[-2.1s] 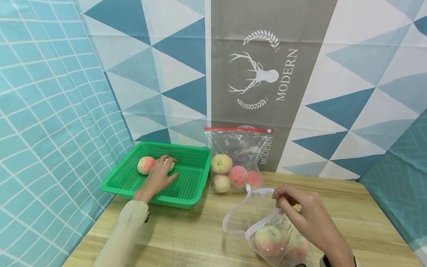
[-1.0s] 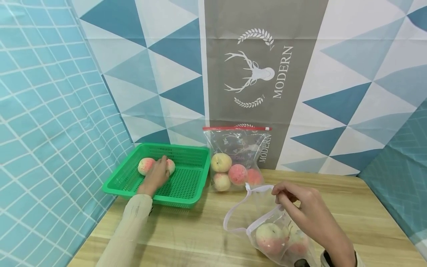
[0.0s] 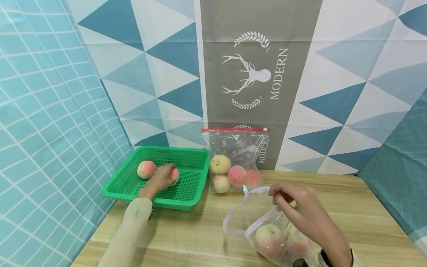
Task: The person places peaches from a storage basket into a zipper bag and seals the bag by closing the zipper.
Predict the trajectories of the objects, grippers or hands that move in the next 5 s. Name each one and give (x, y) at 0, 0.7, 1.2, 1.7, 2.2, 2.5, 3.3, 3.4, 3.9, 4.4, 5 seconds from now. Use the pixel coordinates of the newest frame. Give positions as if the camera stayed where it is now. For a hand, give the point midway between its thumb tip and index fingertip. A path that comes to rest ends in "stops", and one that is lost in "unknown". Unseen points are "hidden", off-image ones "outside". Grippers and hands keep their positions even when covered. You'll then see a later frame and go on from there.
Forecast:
pink and yellow peach: (171, 176) (173, 175) (171, 175) (168, 174) (168, 171) (169, 169) (177, 173) (177, 172) (184, 176) (193, 182) (212, 193)
left hand: (171, 174) (172, 175) (169, 173) (166, 173) (165, 170) (166, 168) (174, 171) (175, 172) (184, 177) (193, 184) (213, 197)

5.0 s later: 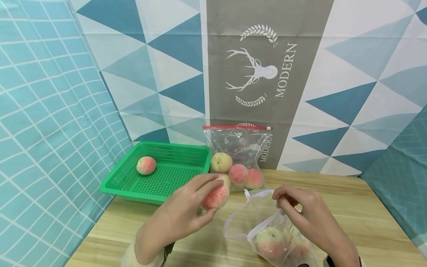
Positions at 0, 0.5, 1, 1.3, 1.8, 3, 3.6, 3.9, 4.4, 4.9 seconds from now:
pink and yellow peach: (215, 194) (228, 205) (241, 214) (248, 221) (247, 226) (257, 227) (257, 227) (259, 230) (249, 229) (250, 238)
translucent bag with white zipper: (270, 230) (271, 230) (273, 230) (275, 230) (277, 230) (277, 228) (278, 227) (271, 220) (263, 217) (261, 218)
left hand: (215, 198) (230, 212) (243, 221) (249, 227) (242, 233) (232, 220) (230, 222) (235, 213) (224, 199) (223, 200)
right hand: (275, 201) (276, 201) (275, 201) (275, 201) (276, 201) (282, 197) (286, 195) (290, 193) stops

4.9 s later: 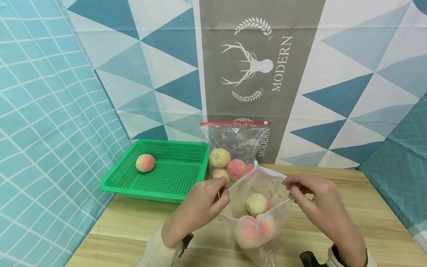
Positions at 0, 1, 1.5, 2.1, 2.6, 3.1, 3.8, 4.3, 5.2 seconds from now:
translucent bag with white zipper: (257, 213) (253, 215) (254, 217) (255, 220) (253, 219) stops
left hand: (220, 196) (207, 171) (194, 169) (177, 171) (156, 169) (143, 167) (143, 160) (146, 164) (147, 165)
right hand: (287, 187) (284, 189) (286, 190) (288, 193) (286, 194) (281, 193) stops

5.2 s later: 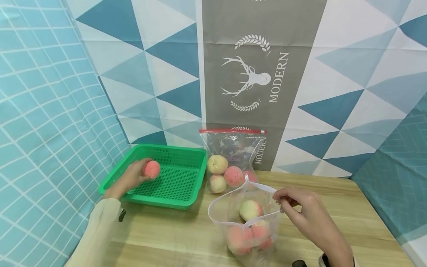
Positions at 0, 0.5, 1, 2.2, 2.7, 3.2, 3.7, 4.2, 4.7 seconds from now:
pink and yellow peach: (151, 170) (154, 170) (151, 171) (167, 177) (189, 186) (219, 199) (224, 206) (217, 210) (217, 217)
left hand: (146, 169) (148, 171) (147, 173) (162, 181) (185, 190) (218, 205) (221, 211) (216, 213) (216, 221)
right hand: (277, 201) (276, 199) (274, 197) (272, 199) (268, 200) (260, 204) (264, 203) stops

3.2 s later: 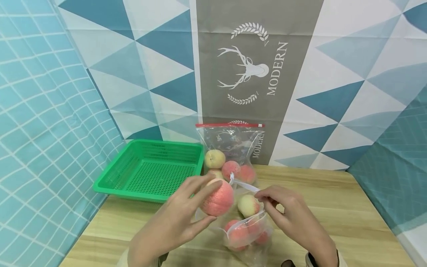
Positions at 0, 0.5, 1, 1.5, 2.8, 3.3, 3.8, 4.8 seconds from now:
pink and yellow peach: (217, 197) (222, 204) (214, 207) (215, 215) (225, 229) (229, 232) stops
translucent bag with white zipper: (246, 221) (245, 220) (244, 222) (244, 223) (246, 226) (248, 227) (243, 227) (240, 227)
left hand: (216, 203) (219, 208) (213, 211) (213, 219) (218, 233) (224, 228) (225, 198) (215, 196)
right hand: (258, 201) (262, 200) (263, 201) (262, 202) (265, 201) (267, 201) (263, 204) outside

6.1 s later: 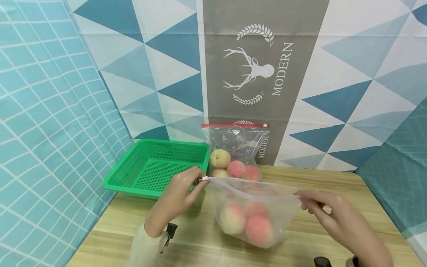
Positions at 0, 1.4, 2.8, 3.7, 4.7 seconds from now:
pink and yellow peach: (259, 231) (266, 230) hidden (242, 234) (242, 234)
pink and yellow peach: (232, 220) (242, 231) (226, 228) stops
translucent bag with white zipper: (252, 211) (253, 213) (252, 223) (249, 223) (247, 220)
left hand: (203, 186) (208, 195) (211, 198) (213, 196) (209, 194)
right hand: (297, 202) (294, 178) (211, 193) (221, 194) (230, 195)

